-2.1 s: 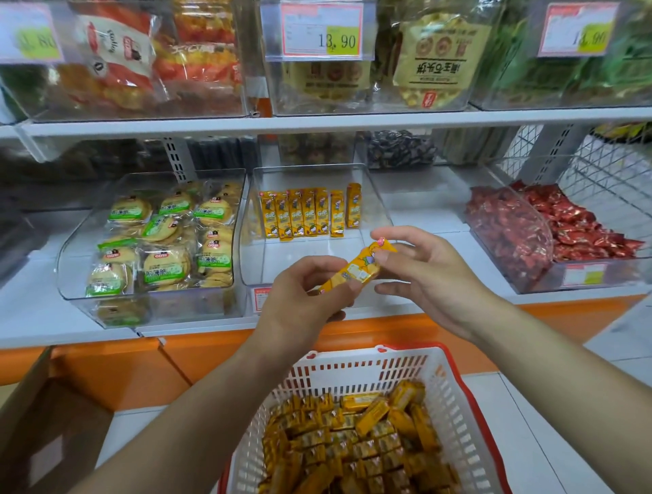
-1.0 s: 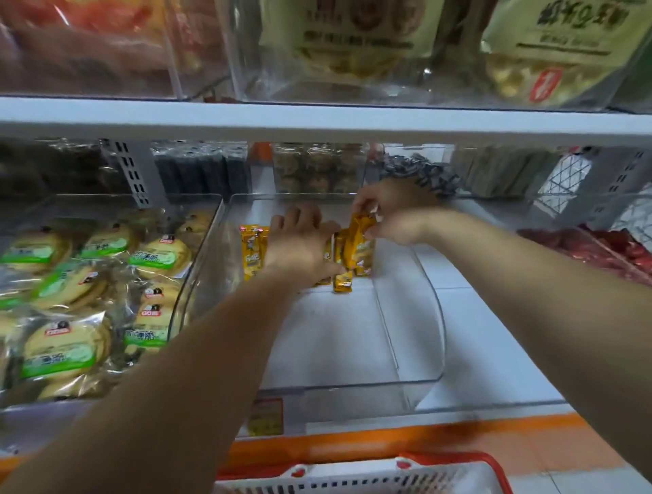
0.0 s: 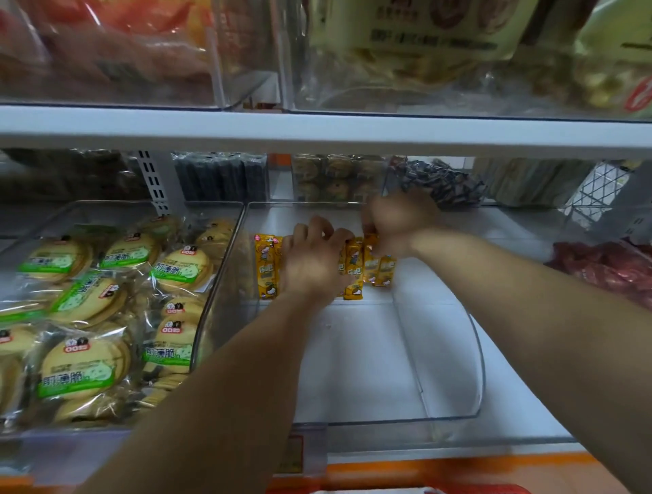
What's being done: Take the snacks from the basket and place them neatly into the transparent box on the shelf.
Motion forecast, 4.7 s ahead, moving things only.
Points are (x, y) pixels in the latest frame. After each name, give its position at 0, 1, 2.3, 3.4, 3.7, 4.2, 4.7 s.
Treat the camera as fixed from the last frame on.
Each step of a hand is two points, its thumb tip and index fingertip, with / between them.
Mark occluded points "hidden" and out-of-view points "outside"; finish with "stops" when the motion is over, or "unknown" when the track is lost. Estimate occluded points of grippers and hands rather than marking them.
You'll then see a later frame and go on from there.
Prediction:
yellow snack packet: hidden hidden hidden hidden hidden outside (336, 366)
left hand: (350, 275)/(344, 233) outside/(376, 446) outside unknown
right hand: (378, 247)/(373, 237) (418, 430)/(415, 385) outside unknown

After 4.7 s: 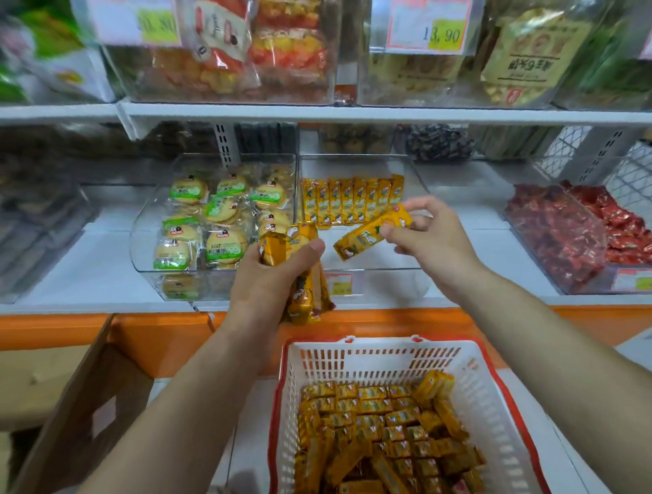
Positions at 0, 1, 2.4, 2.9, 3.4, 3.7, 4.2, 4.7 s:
bunch of yellow snack packets: (298, 270) (267, 268) (310, 273) (273, 264) (277, 262) (274, 263) (279, 263) (327, 267)
yellow snack packet: (372, 232) (315, 205) (310, 205) stops
yellow snack packet: hidden hidden (394, 257) (329, 203) (326, 212) (324, 207) stops
left hand: (326, 244)/(304, 244) (288, 242)/(267, 240) (326, 243)/(315, 246) (287, 233)/(271, 236) (292, 232)/(276, 237) (289, 234)/(276, 238) (297, 236)/(281, 241) (336, 257)/(326, 255)
right hand: (379, 229)/(396, 209) (314, 207)/(315, 190) (394, 251)/(393, 223) (326, 203)/(329, 180) (324, 223)/(325, 191) (328, 215)/(324, 185) (326, 213)/(323, 184) (344, 248)/(345, 234)

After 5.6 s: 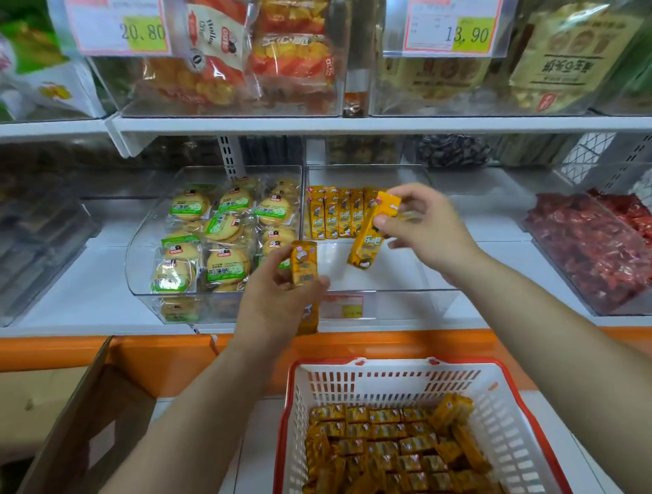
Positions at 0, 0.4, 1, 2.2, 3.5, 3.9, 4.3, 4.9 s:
bunch of yellow snack packets: (305, 283) (287, 277) (290, 279) (382, 283) (362, 217) stops
yellow snack packet: (374, 230) (346, 218) stops
left hand: (326, 276)/(306, 248) (300, 264)/(280, 239) (302, 264)/(279, 239) (379, 295)/(368, 273) (312, 287)/(292, 265) (319, 289)/(298, 266) (328, 275)/(310, 245) (358, 451)/(344, 426)
right hand: (374, 221)/(383, 203) (344, 210)/(346, 191) (352, 227)/(344, 201) (412, 280)/(413, 273) (362, 220)/(365, 192) (361, 217)/(361, 193) (370, 235)/(375, 220) (427, 428)/(426, 422)

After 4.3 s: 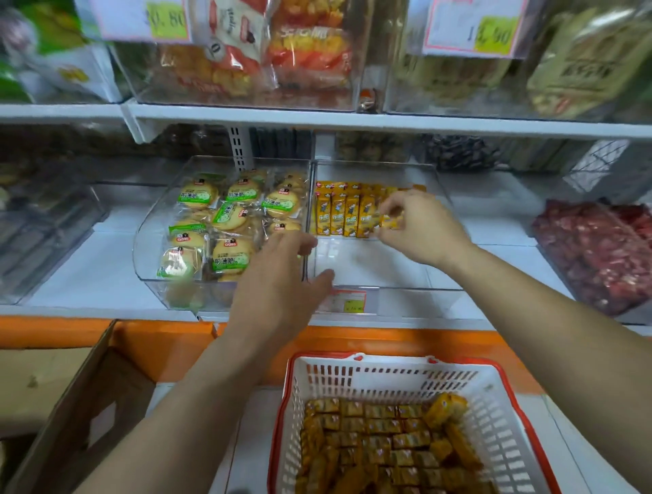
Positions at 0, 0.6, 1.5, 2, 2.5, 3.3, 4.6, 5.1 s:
bunch of yellow snack packets: hidden (385, 426) (371, 422) (377, 419) (411, 412) (416, 395) (302, 274) (299, 267)
yellow snack packet: hidden hidden hidden hidden hidden hidden (400, 225) (380, 219)
left hand: (333, 268)/(316, 238) (352, 444)/(340, 419) (366, 443)/(355, 403) (374, 435)/(367, 400) (403, 431)/(386, 394) (443, 381)/(435, 370) (335, 258)/(320, 263) (328, 247)/(313, 248)
right hand: (376, 232)/(382, 217) (421, 425)/(421, 419) (384, 444)/(386, 406) (384, 437)/(389, 405) (429, 441)/(418, 406) (453, 399)/(444, 327) (390, 226)/(404, 201) (377, 216)/(385, 195)

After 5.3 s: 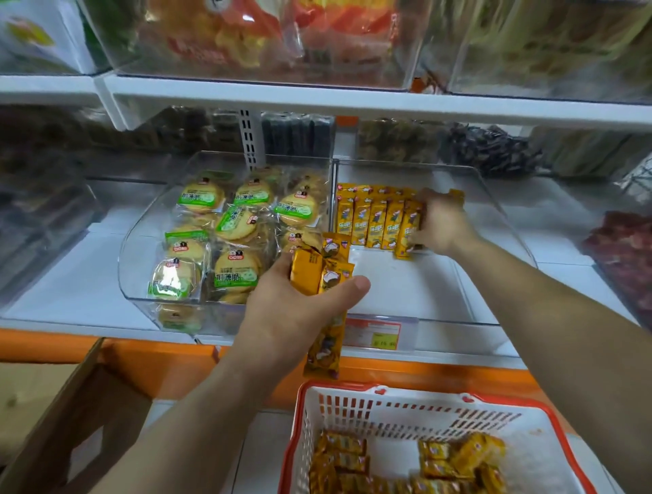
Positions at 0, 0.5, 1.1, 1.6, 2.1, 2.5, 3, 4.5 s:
bunch of yellow snack packets: (324, 295) (328, 295) (429, 365) (421, 346) (350, 284) (336, 273) (334, 269) (419, 333)
yellow snack packet: hidden hidden (440, 385) (493, 386) (477, 270) (435, 225) (426, 228) (429, 228)
left hand: (363, 279)/(341, 269) (366, 278)/(343, 270) (483, 333)/(467, 346) (444, 336)/(446, 330) (368, 258)/(358, 257) (352, 260)/(346, 257) (348, 259)/(341, 256) (461, 305)/(461, 314)
right hand: (411, 239)/(415, 206) (410, 234)/(414, 196) (463, 433)/(461, 351) (503, 413)/(496, 360) (476, 281)/(491, 239) (447, 217)/(439, 199) (429, 220)/(429, 203) (497, 407)/(507, 319)

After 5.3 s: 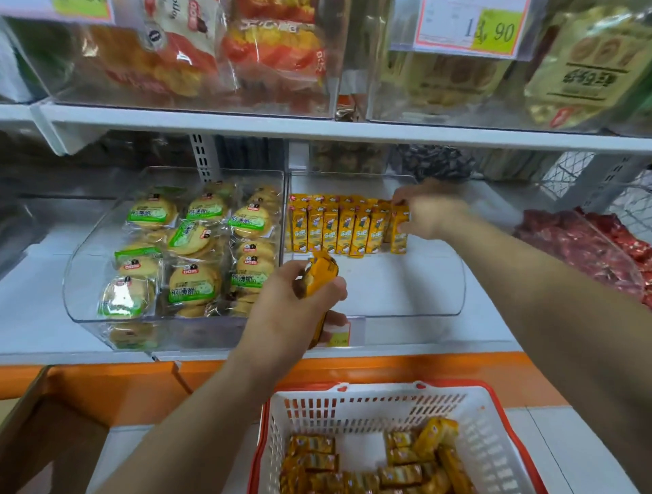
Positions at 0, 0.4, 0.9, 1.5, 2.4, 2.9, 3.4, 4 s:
bunch of yellow snack packets: (320, 293) (318, 293) (408, 332) (454, 351) (420, 230) (391, 223) (384, 227) (417, 254)
left hand: (340, 275)/(333, 271) (338, 276)/(328, 265) (424, 360)/(400, 307) (426, 321)/(408, 299) (384, 228)/(375, 191) (368, 229)/(365, 205) (368, 228)/(362, 201) (406, 366)/(401, 346)
right hand: (398, 226)/(394, 204) (401, 220)/(398, 206) (424, 302)/(411, 277) (455, 376)/(470, 365) (427, 232)/(416, 209) (397, 217)/(380, 197) (388, 227)/(389, 210) (430, 343)/(430, 326)

